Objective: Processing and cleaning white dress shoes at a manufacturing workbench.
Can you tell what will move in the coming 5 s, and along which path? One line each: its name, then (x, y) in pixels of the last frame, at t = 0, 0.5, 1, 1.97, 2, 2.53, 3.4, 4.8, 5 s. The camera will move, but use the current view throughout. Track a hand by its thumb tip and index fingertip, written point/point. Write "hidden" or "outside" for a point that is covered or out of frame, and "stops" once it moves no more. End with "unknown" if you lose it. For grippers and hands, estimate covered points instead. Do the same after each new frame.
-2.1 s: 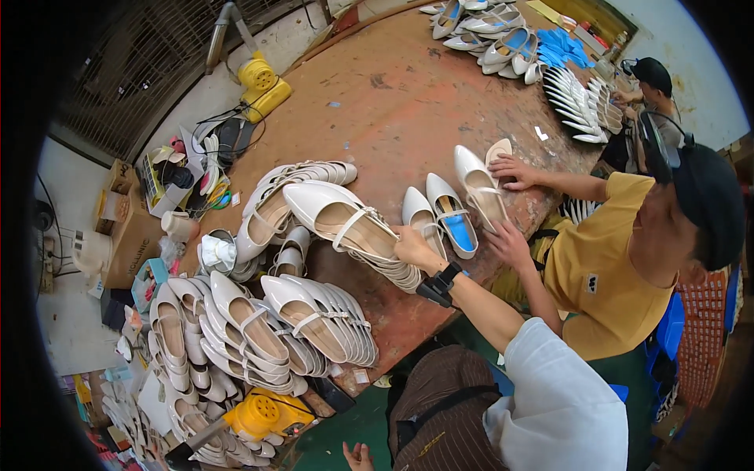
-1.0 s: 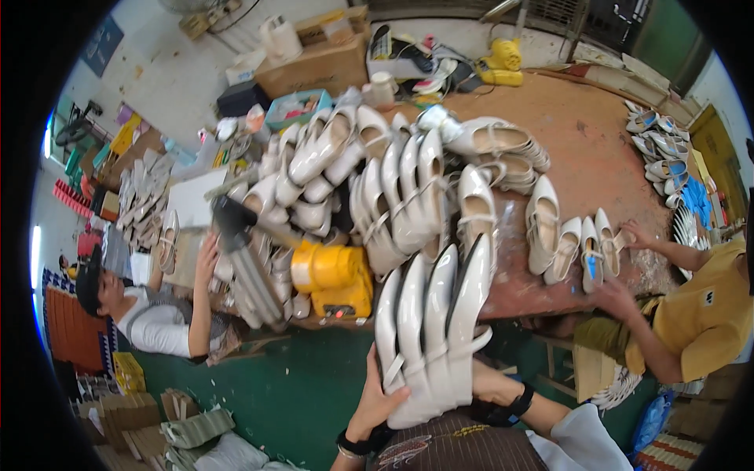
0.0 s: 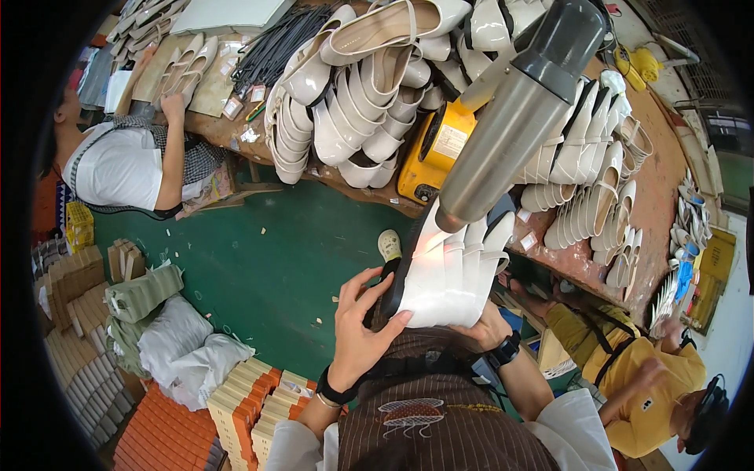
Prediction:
stack of four white strap shoes: (450, 271) (414, 270) (400, 287) (419, 282) (422, 282) (408, 269) (365, 328) (561, 283) (583, 292)
white wiping cloth: (611, 82) (611, 82) (611, 82) (611, 82) (611, 82) (611, 82) (611, 82) hidden (637, 98)
left hand: (409, 315)/(391, 279) (373, 334)/(356, 297) (338, 338)/(342, 332) (418, 300)/(428, 272) (421, 301)/(429, 271) (399, 278)/(421, 262) (373, 355)/(376, 329) (559, 335)/(515, 288) (570, 342)/(546, 280)
right hand: (458, 283)/(439, 278) (430, 283)/(414, 281) (416, 300)/(402, 298) (537, 322)/(520, 317) (544, 324)/(529, 318) (534, 331)/(526, 321) (632, 191)/(626, 179) (603, 95)/(601, 87) (640, 101)/(633, 91)

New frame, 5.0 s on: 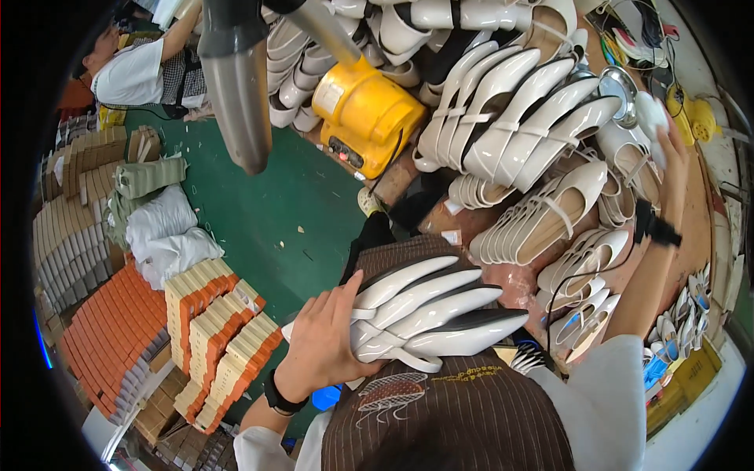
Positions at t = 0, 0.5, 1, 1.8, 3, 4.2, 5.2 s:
stack of four white strap shoes: (418, 316) (384, 340) (388, 348) (394, 344) (399, 315) (382, 316) (368, 231)
white wiping cloth: (652, 121) (446, 341) (460, 343) (509, 309) (476, 326) (535, 222) (626, 101)
left hand: (378, 359)/(358, 272) (370, 367)/(371, 295) (375, 369)/(379, 302) (373, 367)/(372, 302) (367, 349)/(344, 282) (382, 349)/(352, 288) (353, 300)/(327, 236)
right hand: (655, 129)/(654, 116) (474, 358)/(448, 341) (466, 356)/(455, 340) (509, 328)/(504, 313) (494, 346)/(476, 338) (539, 243)/(544, 218) (478, 332)/(497, 242)

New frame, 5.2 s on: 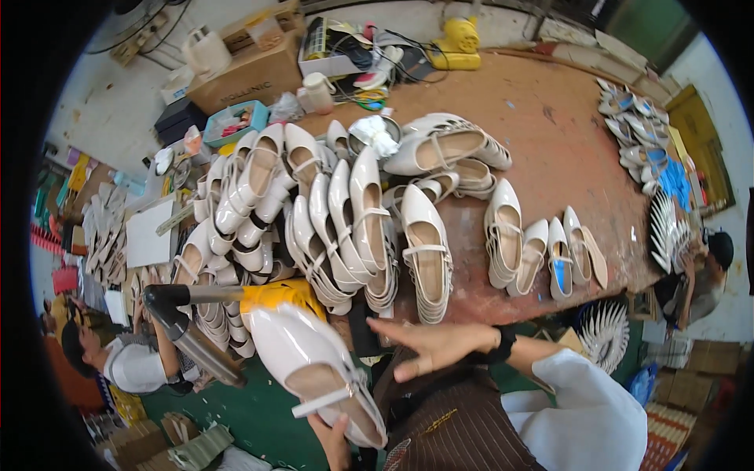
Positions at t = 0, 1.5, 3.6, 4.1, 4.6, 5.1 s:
stack of four white strap shoes: (316, 371) (415, 259) (470, 260) stops
stack of three white strap shoes: (503, 233) (503, 233) (349, 397) (294, 402) (265, 402) (248, 411)
left hand: (347, 415)/(313, 394) (420, 309)/(417, 300) (353, 453)/(323, 412) (287, 425)/(281, 408) (268, 429)/(260, 411) (250, 443)/(253, 425)
right hand: (397, 370)/(377, 313) (515, 277)/(518, 284) (385, 417)/(376, 408) (322, 405)/(313, 408) (295, 411)/(289, 412) (277, 423)/(277, 423)

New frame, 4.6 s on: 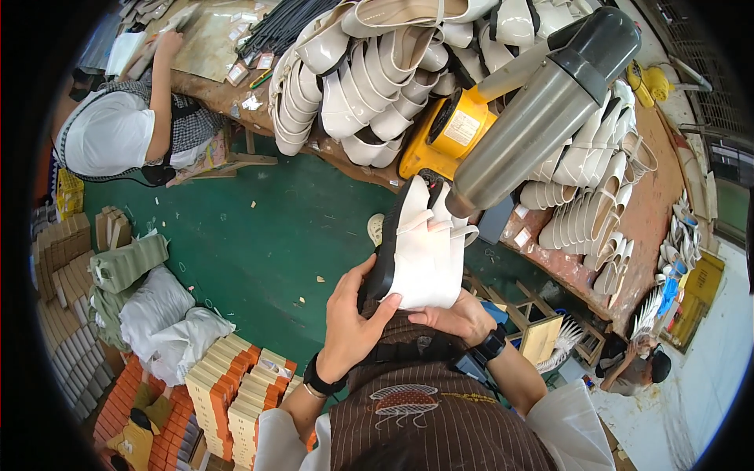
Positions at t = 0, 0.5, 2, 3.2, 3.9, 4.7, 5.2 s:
stack of four white strap shoes: (607, 226) (607, 226) (607, 226) (607, 226) (576, 207) (610, 236) (610, 236)
stack of three white strap shoes: (422, 250) (386, 257) (408, 253) (391, 292) (574, 241) (547, 237) (557, 234)
tall stack of white strap shoes: (581, 212) (581, 212) (581, 212) (581, 212) (581, 212) (581, 212) (575, 194)
left hand: (398, 296)/(373, 259) (347, 316)/(333, 277) (384, 254)/(414, 245) (355, 319)/(353, 294) (541, 280)/(533, 255) (514, 281)/(507, 248) (534, 266)/(525, 235)
right hand: (439, 277)/(410, 273) (404, 288)/(379, 284) (520, 299)/(518, 288) (475, 298)/(474, 295) (565, 235)/(563, 225) (595, 244)/(597, 249) (563, 234)/(562, 216)

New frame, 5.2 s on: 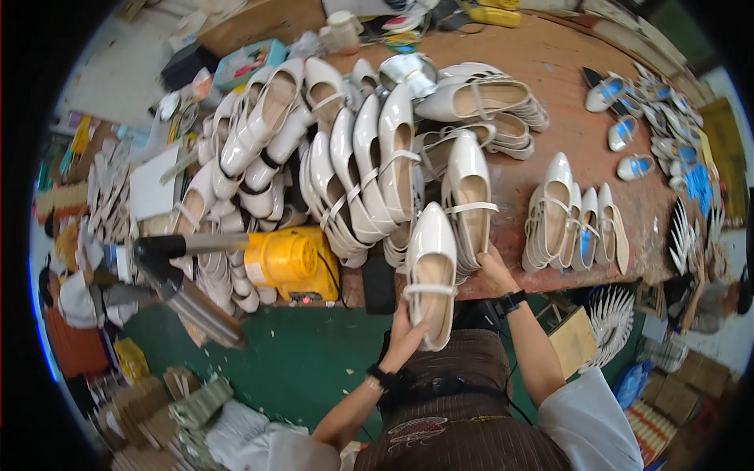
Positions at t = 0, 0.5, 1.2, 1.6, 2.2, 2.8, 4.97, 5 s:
stack of three white strap shoes: (431, 277) (465, 263) (453, 230) (460, 232) stops
tall stack of white strap shoes: (469, 203) (499, 202) (532, 192) (533, 183) stops
fanned bunch of six white strap shoes: (359, 174) (359, 174) (359, 174) (359, 174) (369, 179) (425, 181) (392, 180) (392, 180)
left hand: (427, 320)/(411, 291) (472, 294)/(462, 277) (458, 253)/(429, 243) (373, 246)/(332, 244) (367, 225)/(341, 215) (417, 247)/(362, 218) (394, 350)/(387, 348) (392, 353)/(386, 355)
right hand: (475, 256)/(470, 235) (521, 252)/(515, 227) (549, 228)/(543, 223) (522, 220)/(541, 198) (408, 220)/(410, 199) (477, 249)/(476, 235) (472, 210)/(474, 187) (474, 208)/(475, 186)

